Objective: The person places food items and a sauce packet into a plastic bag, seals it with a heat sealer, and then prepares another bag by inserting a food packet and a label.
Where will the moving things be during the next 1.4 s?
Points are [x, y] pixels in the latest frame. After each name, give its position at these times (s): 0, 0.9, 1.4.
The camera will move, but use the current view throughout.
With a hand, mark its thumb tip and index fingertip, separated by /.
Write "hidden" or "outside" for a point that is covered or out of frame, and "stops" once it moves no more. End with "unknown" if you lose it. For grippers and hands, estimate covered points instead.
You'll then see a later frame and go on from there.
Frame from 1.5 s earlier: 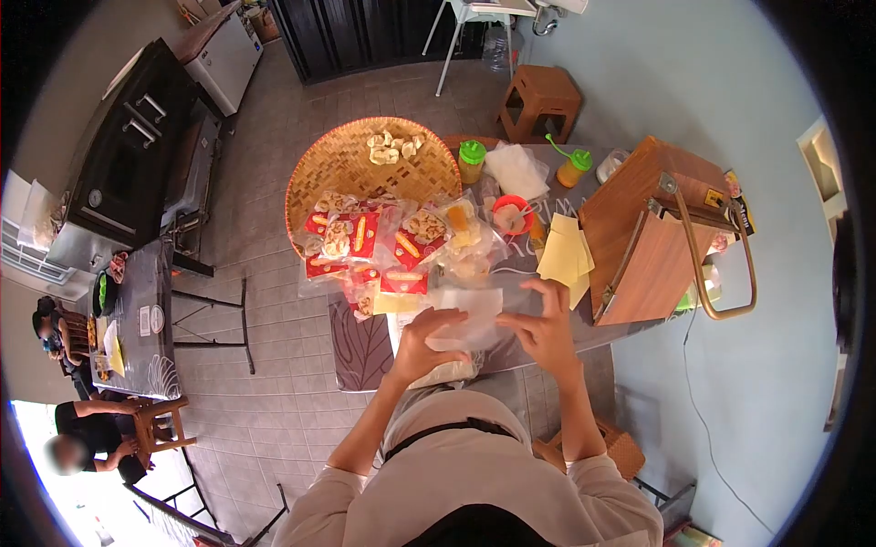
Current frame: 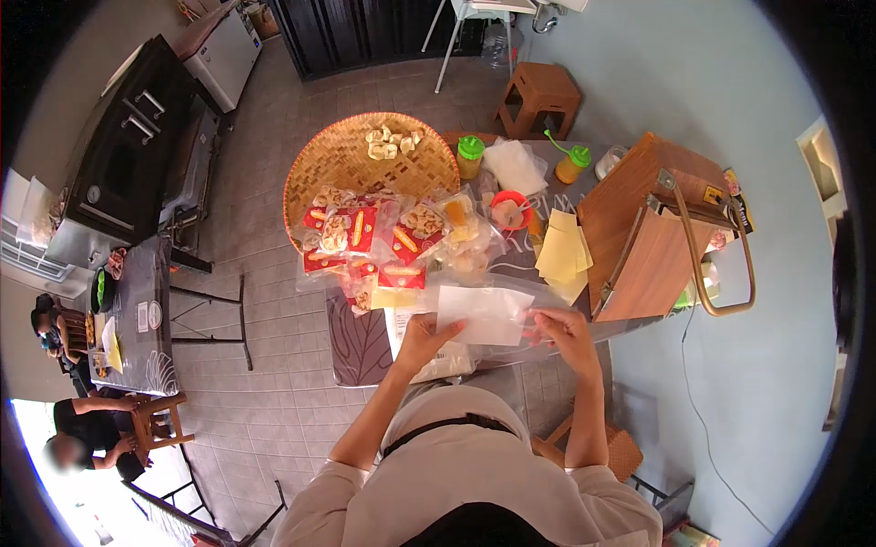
clear plastic bag with white label: [487, 317] [510, 309] [508, 309]
left hand: [462, 322]/[463, 321] [486, 369]/[495, 343] [484, 375]/[493, 345]
right hand: [540, 317]/[528, 311] [515, 347]/[504, 331] [513, 342]/[496, 327]

